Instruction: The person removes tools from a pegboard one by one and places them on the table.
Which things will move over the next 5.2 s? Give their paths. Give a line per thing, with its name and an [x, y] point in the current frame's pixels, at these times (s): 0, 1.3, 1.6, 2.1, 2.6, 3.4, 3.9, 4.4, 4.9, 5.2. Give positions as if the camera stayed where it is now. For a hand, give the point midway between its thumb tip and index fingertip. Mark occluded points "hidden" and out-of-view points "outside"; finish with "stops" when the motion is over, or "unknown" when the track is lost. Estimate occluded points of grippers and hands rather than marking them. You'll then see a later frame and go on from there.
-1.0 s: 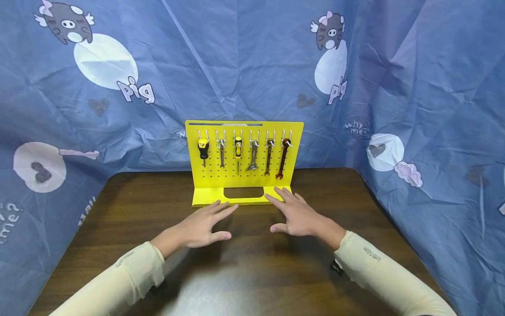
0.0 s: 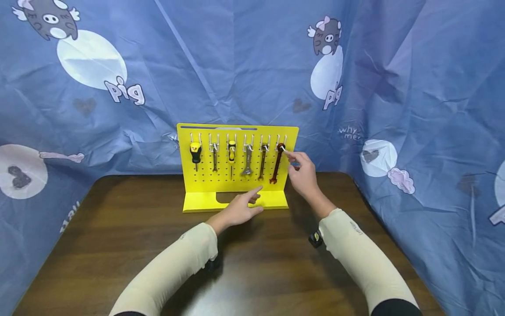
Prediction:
red combination wrench: [278, 163] [278, 163] [278, 164] [278, 164] [280, 169] [280, 170] [279, 171] [279, 173] [280, 175] [281, 176]
left hand: [261, 194] [272, 181] [271, 180] [274, 180] [276, 182] [275, 188] [272, 188] [273, 189] stops
right hand: [284, 159] [282, 148] [282, 149] [280, 148] [279, 147] [277, 147] [278, 148] [279, 150] stops

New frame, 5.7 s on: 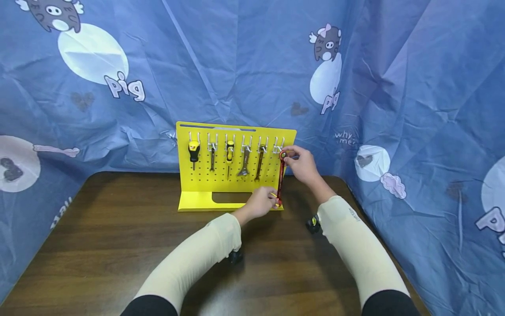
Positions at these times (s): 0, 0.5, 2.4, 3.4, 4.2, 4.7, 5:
red combination wrench: [281, 179] [283, 182] [282, 237] [283, 241] stops
left hand: [274, 196] [278, 201] [275, 255] [278, 257] [278, 257] [272, 238] [264, 210]
right hand: [280, 155] [280, 156] [272, 206] [274, 212] [271, 200] [263, 158] [261, 152]

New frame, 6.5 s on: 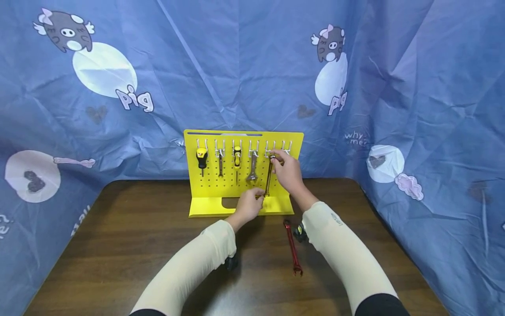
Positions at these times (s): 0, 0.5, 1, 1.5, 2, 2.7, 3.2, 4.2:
gold combination wrench: [268, 176] [271, 179] [274, 181] [274, 196] [276, 233] [277, 241] stops
left hand: [262, 193] [267, 197] [270, 200] [271, 218] [272, 253] [275, 260] [275, 260] [274, 254]
right hand: [267, 155] [268, 155] [269, 156] [268, 170] [270, 204] [271, 215] [276, 217] [269, 207]

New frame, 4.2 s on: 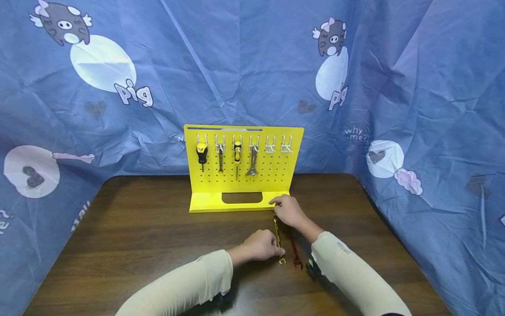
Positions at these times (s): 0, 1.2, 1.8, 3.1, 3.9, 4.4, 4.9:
silver adjustable wrench: [253, 162] [253, 162] [253, 163] [256, 170] [259, 181] [263, 215] [265, 231]
left hand: [275, 248] [245, 179] [246, 179] [251, 186] [254, 195] [259, 229] [259, 243]
right hand: [269, 203] [251, 151] [252, 149] [254, 151] [256, 156] [258, 189] [260, 205]

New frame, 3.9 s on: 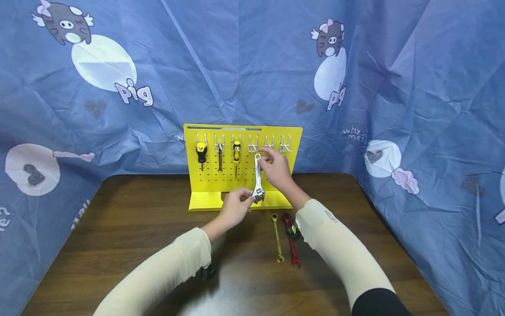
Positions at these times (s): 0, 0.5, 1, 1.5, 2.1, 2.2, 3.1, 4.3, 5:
silver adjustable wrench: [258, 180] [262, 214] [263, 230] [263, 234] stops
left hand: [253, 195] [258, 228] [258, 241] [257, 243] [258, 245] [258, 245] [258, 243] [234, 173] [235, 176]
right hand: [256, 155] [258, 188] [259, 204] [258, 209] [259, 211] [258, 211] [257, 208] [236, 150] [237, 149]

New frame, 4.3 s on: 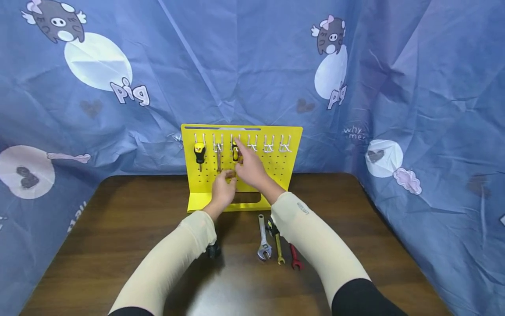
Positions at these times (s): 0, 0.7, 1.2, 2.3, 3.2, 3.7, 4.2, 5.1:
slim yellow and black flathead screwdriver: [235, 160] [235, 161] [237, 162] [238, 168] [243, 188] [247, 225] [250, 238] [250, 240]
left hand: [233, 174] [234, 177] [237, 179] [239, 186] [244, 208] [246, 240] [248, 250] [246, 242]
right hand: [235, 150] [236, 149] [235, 146] [235, 149] [239, 167] [242, 202] [247, 216] [240, 198]

